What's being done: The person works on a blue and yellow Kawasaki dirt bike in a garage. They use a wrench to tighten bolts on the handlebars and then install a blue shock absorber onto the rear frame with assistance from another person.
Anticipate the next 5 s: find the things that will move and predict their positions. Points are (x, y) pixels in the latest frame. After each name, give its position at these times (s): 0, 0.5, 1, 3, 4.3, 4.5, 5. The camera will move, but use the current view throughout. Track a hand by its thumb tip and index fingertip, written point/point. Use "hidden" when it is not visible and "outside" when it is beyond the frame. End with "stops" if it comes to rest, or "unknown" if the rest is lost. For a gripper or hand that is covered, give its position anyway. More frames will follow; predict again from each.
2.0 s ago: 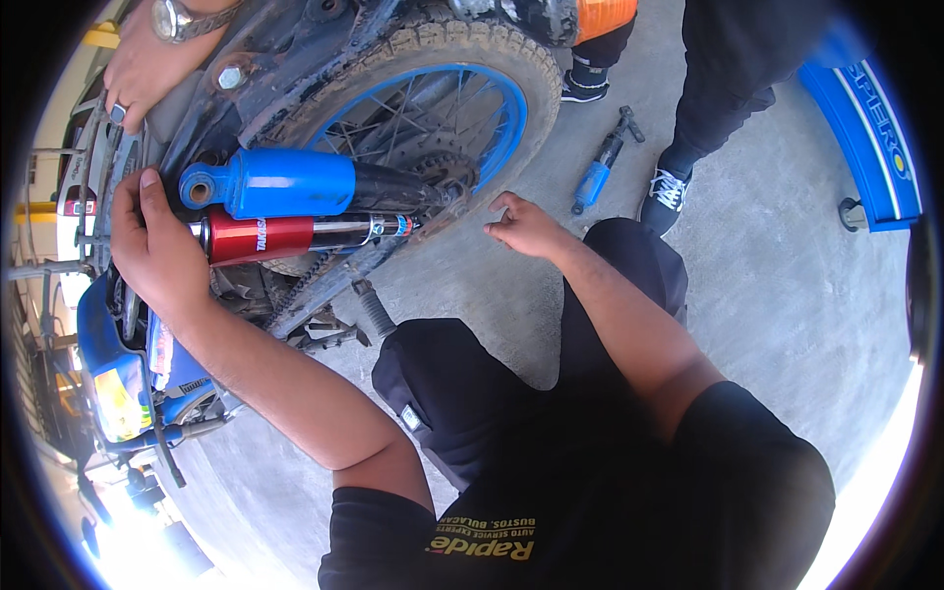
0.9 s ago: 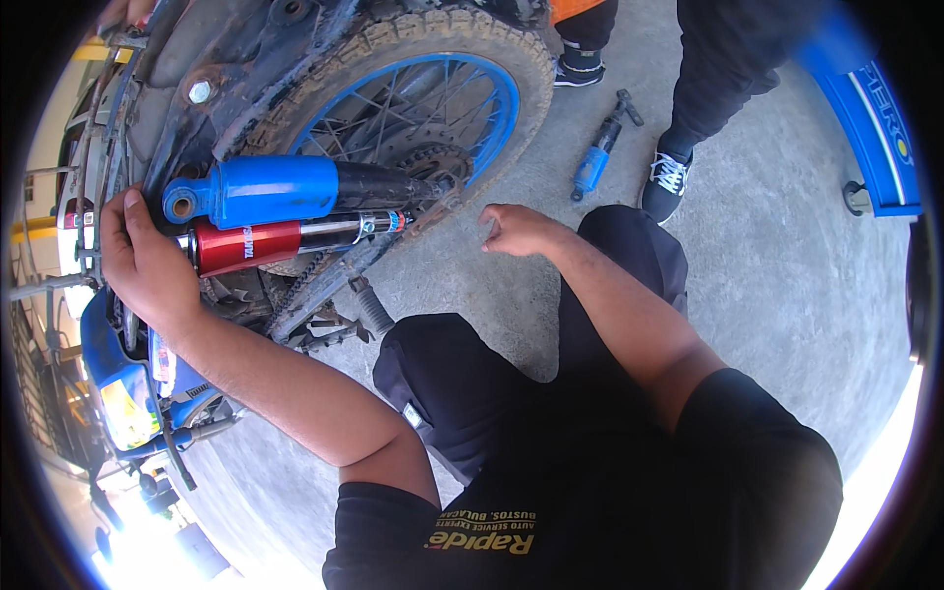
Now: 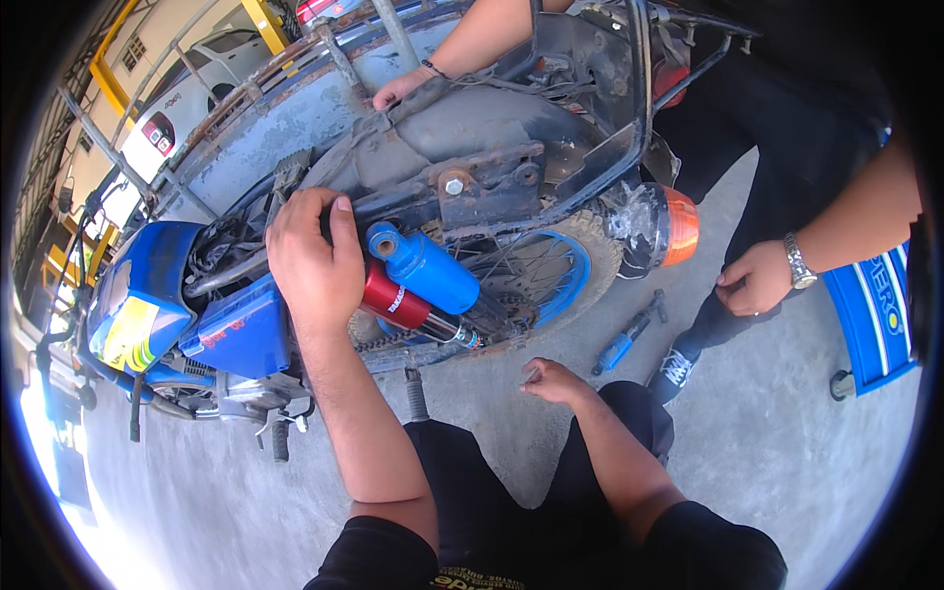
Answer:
left hand: (338, 199)/(334, 202) (343, 199)/(337, 203) (348, 202)/(340, 206) (312, 226)/(285, 196) (360, 282)/(302, 214) (364, 290)/(304, 215) (364, 296)/(304, 216)
right hand: (521, 390)/(526, 373) (522, 388)/(528, 373) (523, 391)/(528, 377) (524, 405)/(528, 395) (507, 420)/(508, 412) (508, 422)/(508, 416) (505, 430)/(505, 423)

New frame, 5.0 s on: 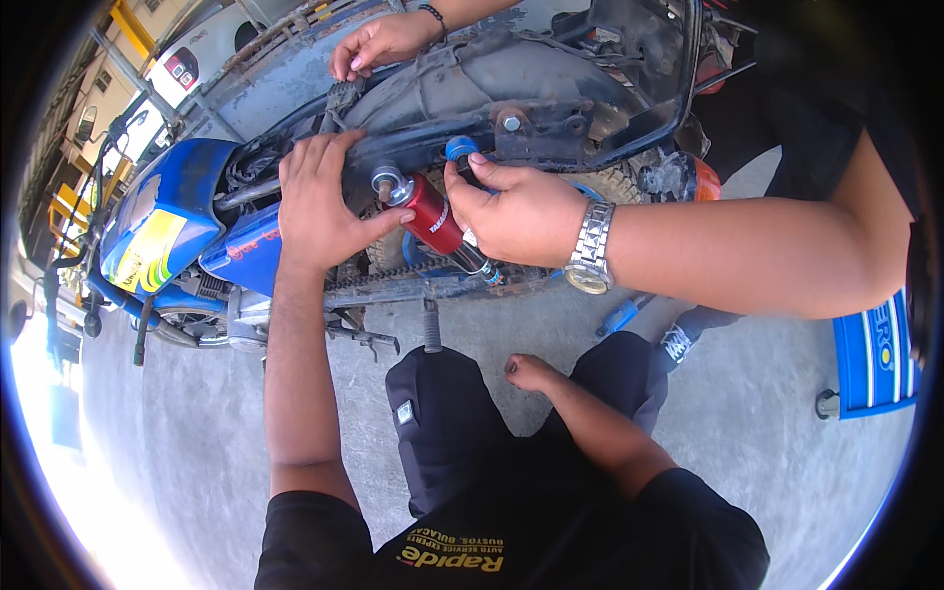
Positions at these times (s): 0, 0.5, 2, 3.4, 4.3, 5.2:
blue shock absorber: (466, 159) (466, 159) (445, 206) (437, 153) (499, 232) (495, 221)
left hand: (407, 215)/(360, 134) (412, 216)/(361, 133) (394, 199)/(343, 135) (447, 200)/(413, 169) (442, 180)/(411, 156) (466, 200)/(400, 142)
right hand: (508, 376)/(508, 370) (521, 305)/(556, 271) (491, 223)/(429, 209) (490, 267)/(501, 238) (485, 258)/(505, 220) (485, 255)/(509, 216)

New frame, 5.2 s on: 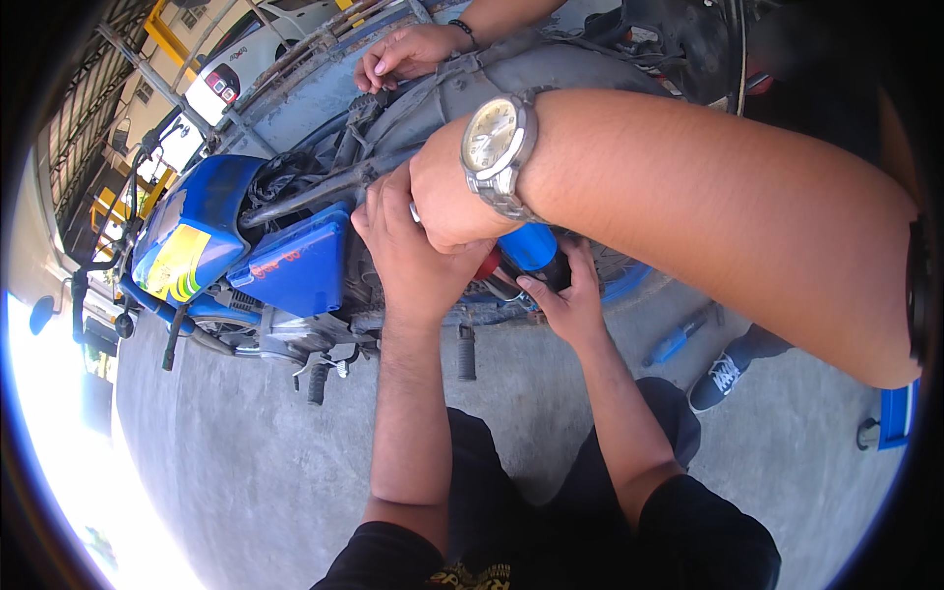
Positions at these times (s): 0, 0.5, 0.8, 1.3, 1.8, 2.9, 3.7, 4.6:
blue shock absorber: (528, 246) (524, 242) (521, 249) (529, 261) (535, 258) (589, 243) (604, 222) (553, 195)
left hand: (497, 222)/(420, 158) (492, 227)/(422, 166) (494, 227)/(419, 158) (491, 216)/(417, 150) (466, 236)/(429, 158) (328, 164)/(318, 181) (316, 176)/(309, 171) (306, 186)/(312, 165)
right hand: (522, 281)/(549, 238) (519, 286)/(546, 235) (518, 281)/(544, 233) (520, 282)/(546, 235) (524, 279)/(553, 233) (558, 292)/(576, 246) (571, 298)/(575, 244) (544, 280)/(563, 217)

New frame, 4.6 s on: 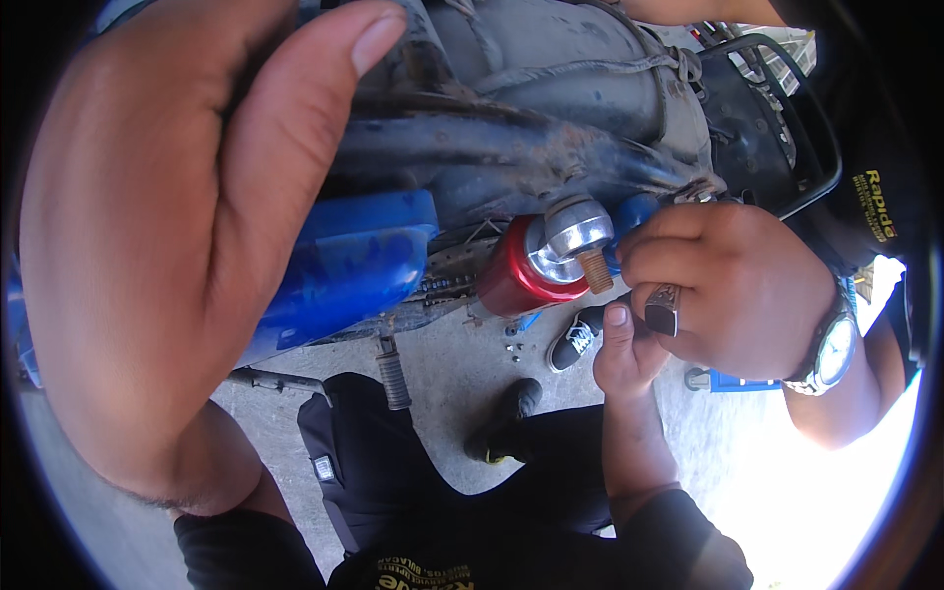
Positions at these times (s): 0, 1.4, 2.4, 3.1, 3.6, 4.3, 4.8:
blue shock absorber: (627, 229) (584, 267) (566, 254) (554, 258) (560, 256) (566, 234) (592, 260)
left hand: (242, 90)/(282, 27) (326, 38)/(234, 91) outside outside outside outside outside
right hand: (597, 319)/(642, 262) (598, 286)/(597, 264) (558, 284)/(561, 246) (543, 280)/(553, 238) (572, 290)/(583, 247) (553, 291)/(579, 247) (610, 266)/(649, 225)

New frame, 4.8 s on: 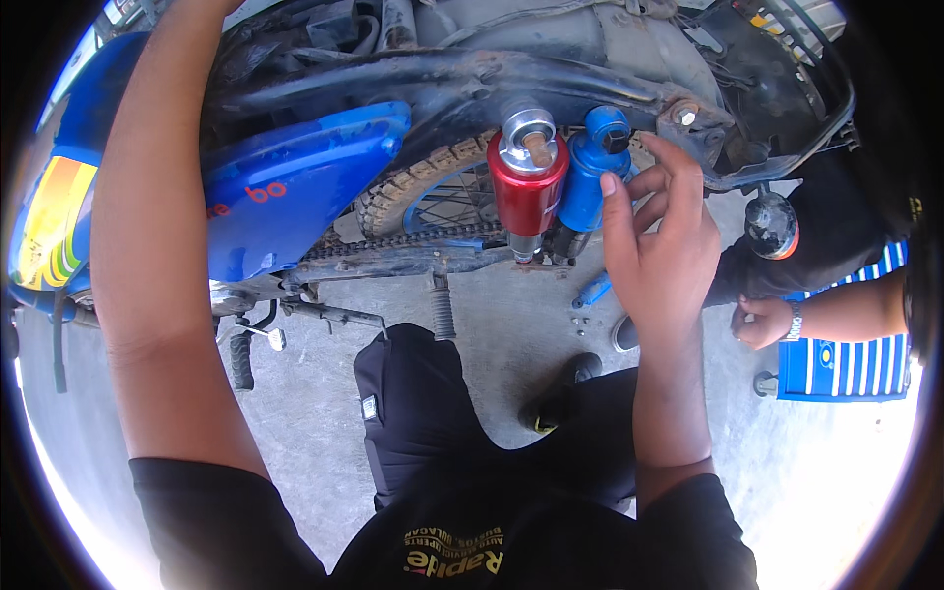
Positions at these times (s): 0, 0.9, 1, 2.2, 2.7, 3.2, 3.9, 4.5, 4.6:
blue shock absorber: (593, 184) (591, 189) (591, 188) (599, 189) (601, 188) (600, 188) (578, 178) (562, 183) (563, 181)
right hand: (608, 188)/(640, 147) (619, 169)/(648, 146) (614, 169)/(651, 165) (694, 156)/(649, 196) (640, 131)/(650, 161) (636, 130)/(638, 160) (554, 213)/(595, 174) (548, 222)/(585, 167) (550, 221)/(587, 164)

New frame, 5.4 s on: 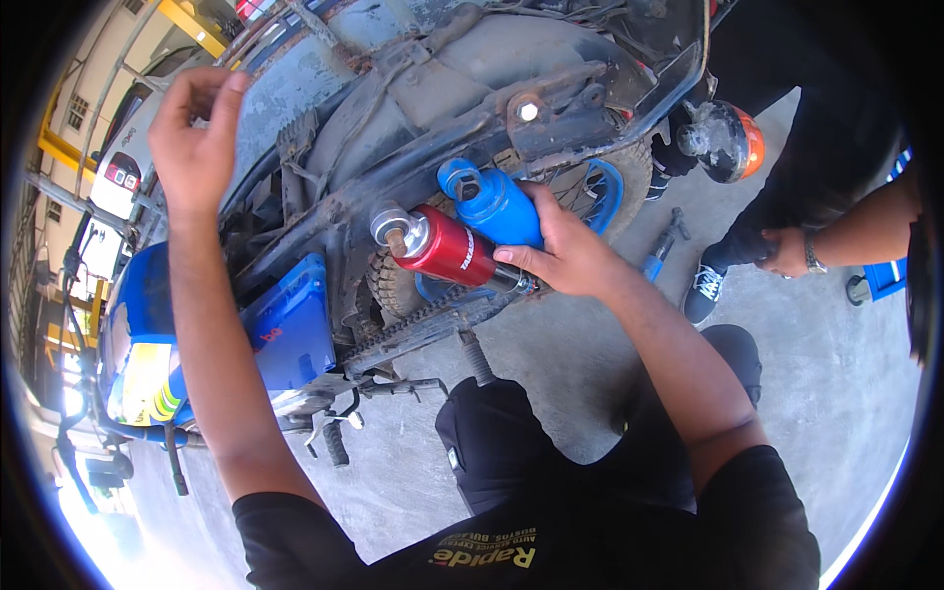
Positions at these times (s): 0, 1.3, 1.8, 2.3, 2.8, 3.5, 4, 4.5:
blue shock absorber: (500, 211) (489, 219) (454, 211) (475, 217) stops
left hand: (255, 83)/(243, 81) (467, 218)/(460, 203) (437, 209)/(427, 194) (461, 192)/(424, 205) (453, 192)/(424, 228) (454, 203)/(418, 217) (451, 200)/(422, 197) (436, 199)/(409, 198)
right hand: (496, 258)/(513, 191) (476, 261)/(473, 252) (466, 281)/(464, 263) (491, 257)/(506, 198) (486, 258)/(506, 196) stops

